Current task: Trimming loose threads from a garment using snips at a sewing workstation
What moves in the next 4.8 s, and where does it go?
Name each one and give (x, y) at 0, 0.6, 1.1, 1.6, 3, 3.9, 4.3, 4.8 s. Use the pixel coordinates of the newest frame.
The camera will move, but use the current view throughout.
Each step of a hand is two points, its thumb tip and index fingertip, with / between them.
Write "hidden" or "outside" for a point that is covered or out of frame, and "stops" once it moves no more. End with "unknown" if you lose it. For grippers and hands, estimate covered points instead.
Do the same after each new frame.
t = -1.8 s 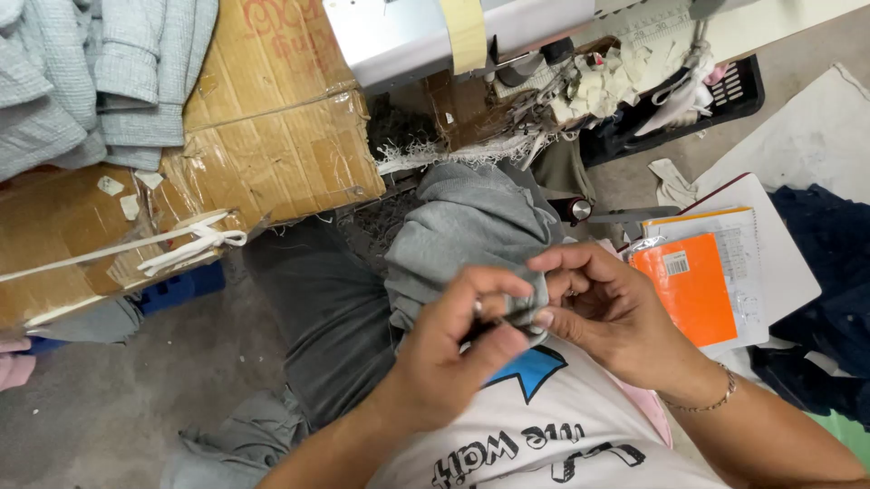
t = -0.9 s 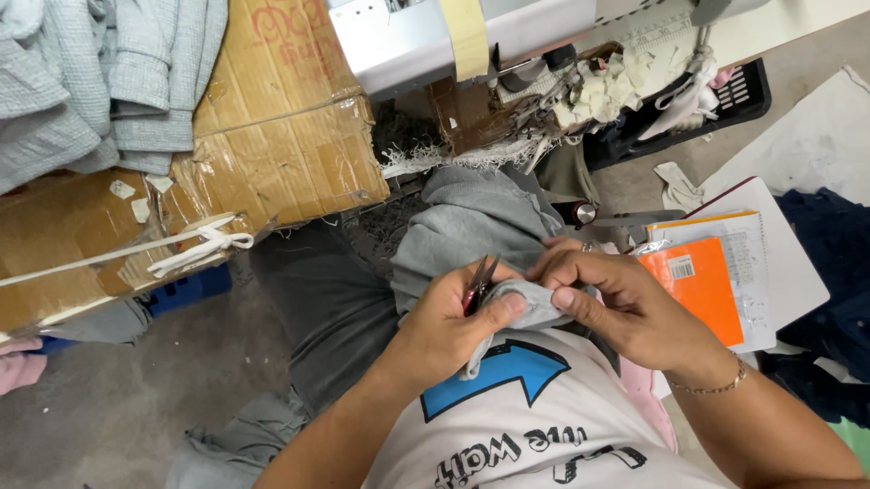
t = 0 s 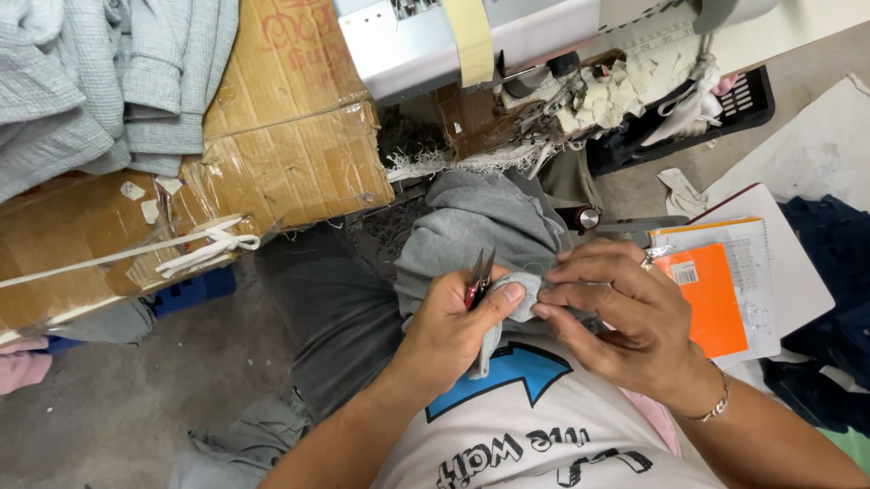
red-handled thread snips: (478, 283) (487, 287) (545, 389) (518, 330) (507, 309) (542, 345) (529, 335) (516, 312)
left hand: (519, 287)/(526, 302) (524, 289)/(524, 305) (550, 336)/(559, 319) (522, 321)/(538, 290) (499, 317)/(514, 297) (521, 326)/(529, 317) (522, 337)/(529, 311) (509, 316)/(510, 307)
right hand: (539, 309)/(544, 304) (572, 290)/(570, 285) (584, 291)/(561, 270) (557, 314)/(558, 263) (555, 316)/(568, 232) (543, 319)/(546, 244) (550, 312)/(547, 244) (565, 326)/(546, 269)

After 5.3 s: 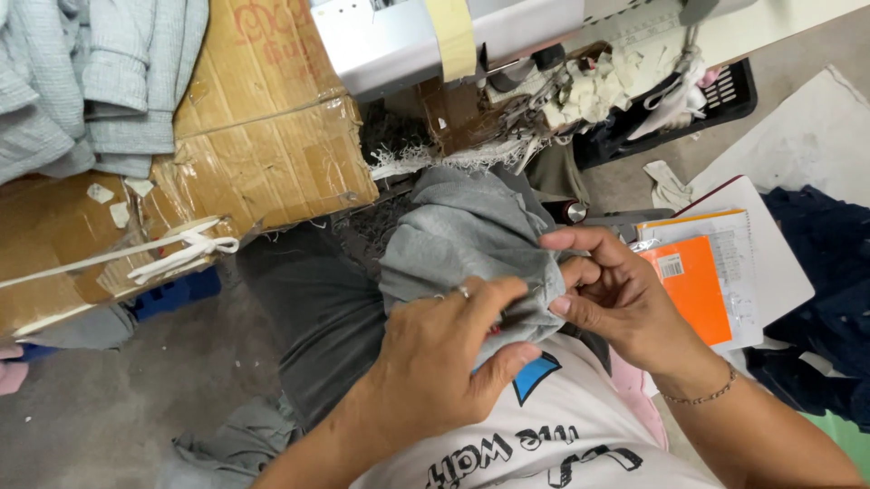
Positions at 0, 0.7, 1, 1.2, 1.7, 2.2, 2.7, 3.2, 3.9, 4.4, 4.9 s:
red-handled thread snips: (495, 326) hidden hidden hidden hidden (524, 317) (452, 281) (507, 336) (448, 287) (458, 292) (460, 292)
left hand: (536, 348)/(520, 287) (532, 328)/(529, 293) (532, 332)/(528, 294) (531, 331)/(528, 295) (529, 335)/(528, 305) (521, 328)/(520, 309) (445, 281)/(459, 272) (502, 293)/(522, 289) (491, 300)/(494, 314) (497, 301)/(497, 321) (498, 297)/(494, 324)
right hand: (553, 306)/(545, 243) (558, 299)/(549, 241) (555, 303)/(548, 244) (555, 303)/(548, 244) (549, 308)/(544, 250) (543, 309)/(537, 255) (545, 304)/(543, 246) (546, 295)/(524, 262) (549, 300)/(543, 300) (519, 333)/(529, 305) (557, 294)/(553, 309)

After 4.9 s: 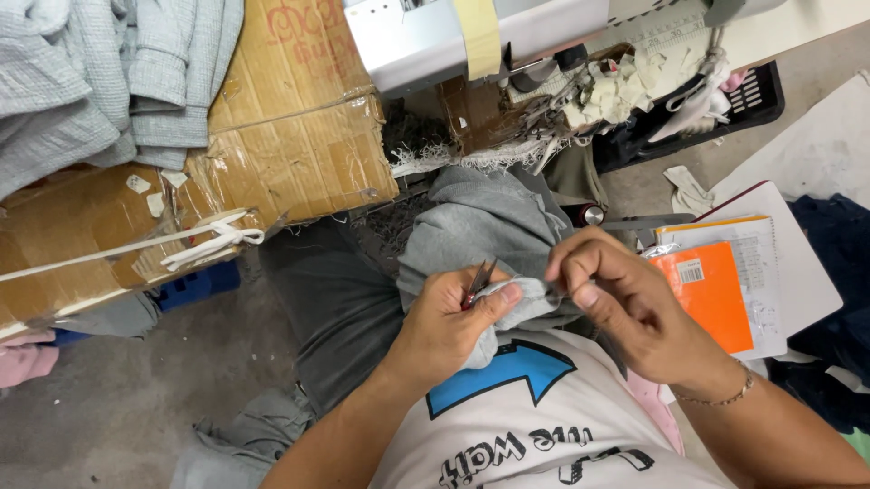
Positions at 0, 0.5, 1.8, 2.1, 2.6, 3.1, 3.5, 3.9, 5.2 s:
red-handled thread snips: (477, 285) (490, 294) (501, 327) (500, 321) (526, 327) (518, 318) hidden hidden (506, 314)
left hand: (514, 292)/(510, 318) (530, 300)/(522, 316) (535, 313)/(522, 298) (525, 302)/(535, 284) (510, 321)/(535, 305) (532, 304)/(523, 301) (542, 330)/(540, 294) (540, 327)/(538, 295) (561, 346)/(519, 291)
right hand: (575, 289)/(570, 305) (575, 265)/(571, 264) (568, 306)/(564, 248) (564, 313)/(560, 250) (561, 310)/(557, 246) (564, 307)/(559, 244) (567, 309)/(568, 245) (567, 308)/(567, 247) (566, 291)/(561, 245)

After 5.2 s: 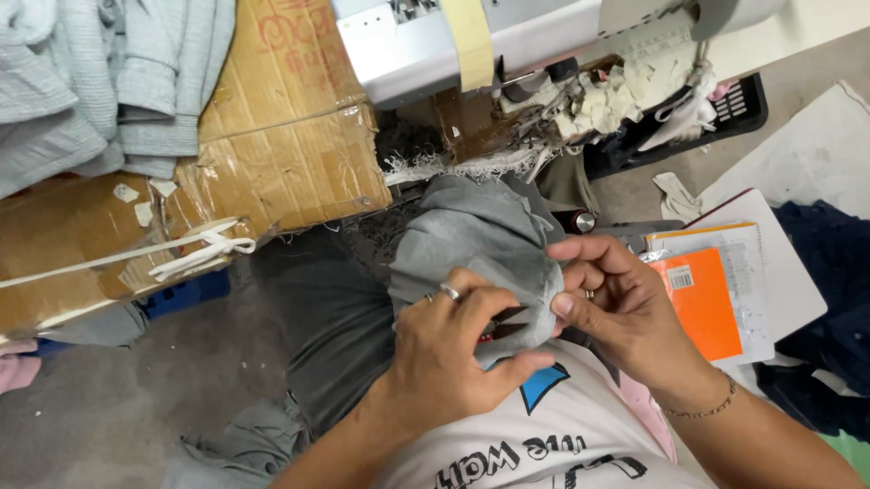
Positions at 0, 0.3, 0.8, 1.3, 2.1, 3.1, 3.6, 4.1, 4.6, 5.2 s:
red-handled thread snips: (498, 326) (497, 325) (517, 308) (446, 306) hidden (462, 281) (469, 279) (465, 276) (465, 277) (431, 272)
left hand: (553, 358)/(511, 303) (552, 349)/(518, 305) (530, 315)/(524, 298) (468, 297)/(457, 316) (516, 303)/(508, 308) (504, 296)/(512, 294) (518, 289)/(527, 289) (505, 288)/(515, 289) (507, 293)/(517, 293) (463, 276)/(458, 281)
right hand: (557, 302)/(552, 256) (556, 303)/(548, 280) (549, 311)/(543, 289) (558, 294)/(551, 268) (544, 295)/(542, 286) (548, 300)/(554, 288) (525, 314)/(528, 303) (578, 279)/(574, 282) (540, 305)/(540, 302) (610, 267)/(609, 274)

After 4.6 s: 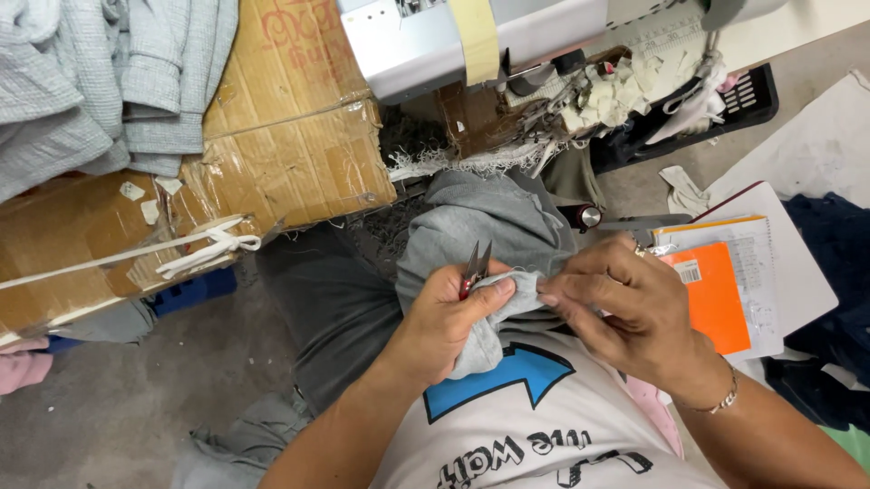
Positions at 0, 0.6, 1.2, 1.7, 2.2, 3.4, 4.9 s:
grey garment: (484, 236) (490, 247) (477, 246) (480, 246) (483, 244) (491, 252) (487, 254)
red-handled thread snips: (473, 272) (438, 267) (444, 277) (444, 265) (465, 270) (521, 333) (513, 328)
left hand: (516, 288)/(525, 288) (471, 271)/(466, 276) (484, 291)/(490, 302) (490, 272)/(493, 277) (502, 276)/(496, 303) (569, 359)/(538, 304) (542, 334)/(521, 322)
right hand: (550, 299)/(549, 297) (621, 260)/(619, 268) (540, 301)/(542, 297) (576, 283)/(582, 289) (579, 282)/(580, 291) (575, 305)/(576, 259) (561, 327)/(553, 273)

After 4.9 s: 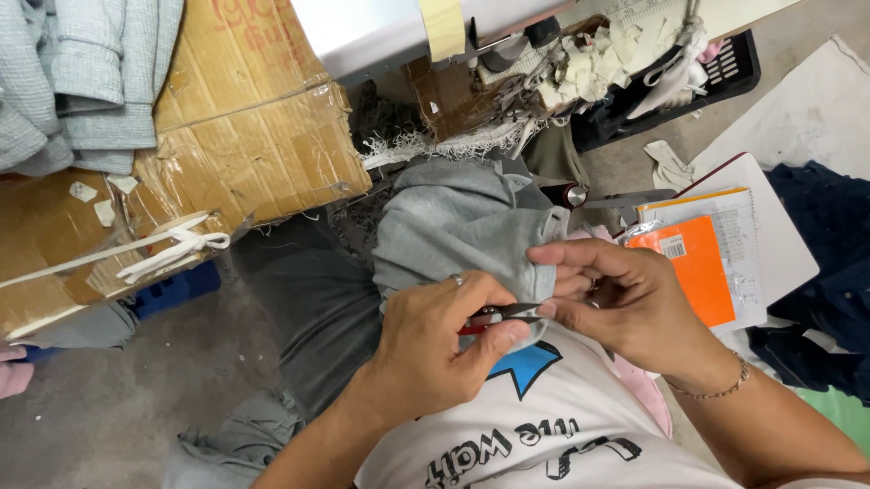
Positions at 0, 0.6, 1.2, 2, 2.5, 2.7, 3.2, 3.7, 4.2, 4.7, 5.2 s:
grey garment: (465, 242) (459, 238) (460, 230) (453, 233) (452, 234) (454, 230) (452, 231) (455, 226) (450, 229) (456, 238) (455, 235)
red-handled thread snips: (492, 318) (485, 302) (496, 307) (453, 274) (456, 273) (460, 271) (468, 272) (460, 263) (491, 307) (526, 356) (486, 313)
left hand: (522, 324)/(501, 311) (516, 312)/(499, 285) (538, 317)/(506, 291) (500, 313)/(499, 290) (500, 303)/(504, 298) (501, 293)/(506, 289) (507, 284)/(508, 287) (500, 274)/(504, 286) (481, 294)/(503, 277) (498, 310)/(533, 303) (519, 300)/(498, 285)
right hand: (543, 313)/(533, 258) (539, 308)/(529, 250) (537, 301)/(530, 238) (542, 278)/(541, 287) (535, 288)/(533, 264) (528, 299)/(525, 293) (532, 281)/(530, 288) (574, 246)/(572, 253) (554, 256)/(525, 297) (535, 270)/(524, 275) (527, 281)/(524, 274)

